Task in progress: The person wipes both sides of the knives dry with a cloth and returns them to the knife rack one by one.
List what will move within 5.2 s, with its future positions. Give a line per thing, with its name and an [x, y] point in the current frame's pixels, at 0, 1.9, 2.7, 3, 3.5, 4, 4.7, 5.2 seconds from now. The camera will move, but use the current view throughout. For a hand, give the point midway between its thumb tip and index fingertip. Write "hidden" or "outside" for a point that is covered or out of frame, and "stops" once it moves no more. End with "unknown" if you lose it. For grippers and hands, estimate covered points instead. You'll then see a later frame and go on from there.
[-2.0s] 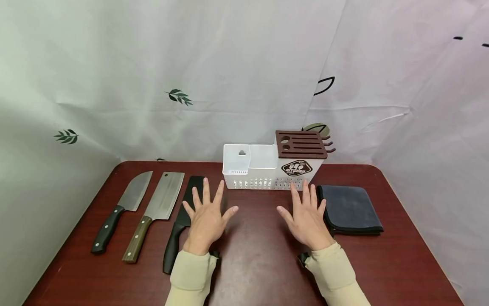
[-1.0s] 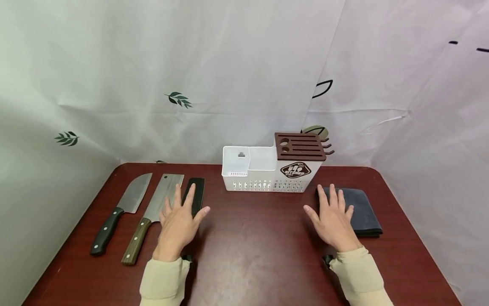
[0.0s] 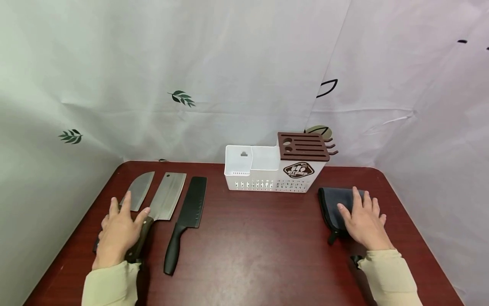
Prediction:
curved steel knife with black riveted handle: [132, 200] [128, 204] [126, 205] [125, 205] [124, 203] [121, 201] [124, 198] [130, 196]
folded gray cloth with black trim: [340, 208] [340, 208] [350, 214] [349, 214] [351, 215] [353, 213] [357, 204] [355, 199]
left hand: [130, 200] [103, 228] [100, 228] [102, 228] [101, 224] [99, 221] [100, 219] [107, 214]
right hand: [347, 196] [372, 207] [374, 213] [374, 212] [376, 210] [380, 204] [376, 197] [378, 193]

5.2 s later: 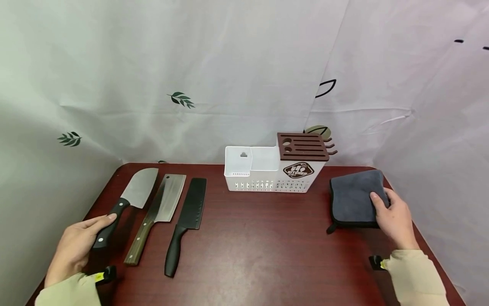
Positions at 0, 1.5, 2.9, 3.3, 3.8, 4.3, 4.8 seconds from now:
curved steel knife with black riveted handle: [130, 198] [176, 192] [222, 195] [233, 197] [242, 200] stops
folded gray cloth with black trim: [358, 198] [340, 200] [314, 199] [306, 196] [291, 198] [279, 198] [263, 199]
left hand: [106, 216] [156, 209] [202, 214] [213, 217] [224, 220] stops
right hand: [378, 192] [359, 197] [332, 197] [323, 195] [303, 199] [283, 203] [262, 211]

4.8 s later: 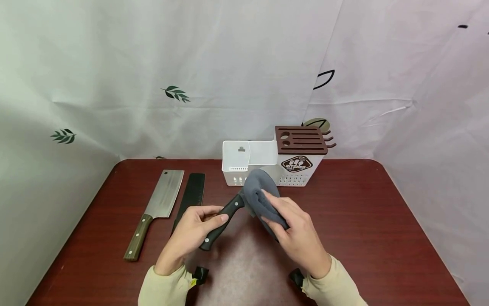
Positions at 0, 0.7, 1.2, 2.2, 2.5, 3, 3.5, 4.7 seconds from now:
curved steel knife with black riveted handle: [239, 200] [228, 217] [224, 221] [232, 214] [235, 210] [246, 205] [248, 205] [244, 200]
folded gray cloth with black trim: [261, 195] [258, 196] [257, 197] [265, 192] [267, 190] [277, 185] [286, 184] [283, 186]
right hand: [259, 207] [243, 219] [240, 221] [255, 210] [258, 207] [269, 201] [278, 197] [273, 202]

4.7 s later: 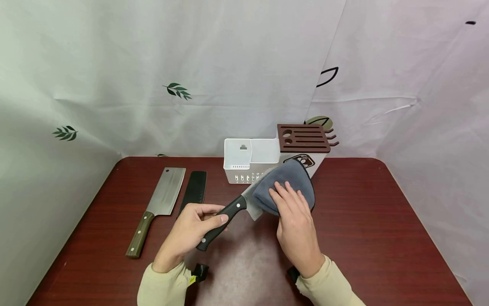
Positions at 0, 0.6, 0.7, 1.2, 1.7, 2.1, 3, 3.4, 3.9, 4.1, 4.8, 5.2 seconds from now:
folded gray cloth with black trim: [285, 184] [283, 185] [283, 185] [282, 185] [280, 184] [281, 184] [292, 181] [293, 181] [291, 182] [286, 183] [267, 191] [268, 191]

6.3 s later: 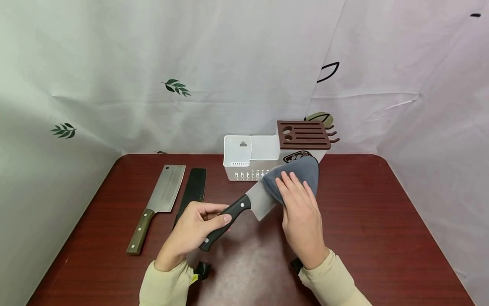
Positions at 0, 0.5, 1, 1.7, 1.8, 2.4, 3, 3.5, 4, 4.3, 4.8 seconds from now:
curved steel knife with black riveted handle: [250, 198] [248, 196] [245, 192] [245, 191] [246, 191] [244, 186] [237, 184] stops
folded gray cloth with black trim: [292, 178] [291, 177] [287, 178] [284, 178] [284, 178] [275, 182] [274, 189] [287, 188] stops
left hand: [228, 217] [225, 215] [223, 212] [225, 209] [226, 209] [226, 206] [218, 204] [217, 205] [217, 203] [217, 201] [221, 204]
right hand: [280, 190] [282, 190] [276, 195] [270, 198] [269, 198] [261, 203] [270, 201] [288, 191] stops

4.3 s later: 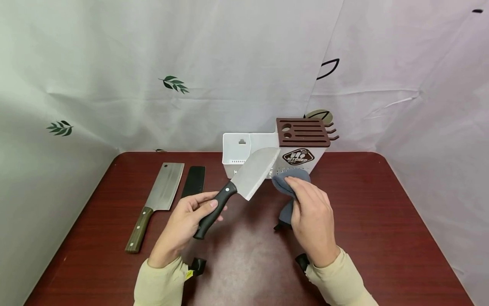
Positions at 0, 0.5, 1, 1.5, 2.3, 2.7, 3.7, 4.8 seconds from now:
curved steel knife with black riveted handle: [236, 184] [236, 185] [237, 186] [238, 188] [243, 192] [241, 195] [244, 195] [241, 199]
folded gray cloth with black trim: [287, 186] [286, 186] [286, 186] [286, 186] [286, 186] [286, 186] [285, 186] [267, 186]
left hand: [216, 199] [220, 203] [222, 208] [223, 208] [225, 215] [226, 218] [232, 226] [236, 220]
right hand: [291, 188] [289, 188] [288, 187] [289, 187] [289, 186] [289, 186] [289, 186] [256, 202]

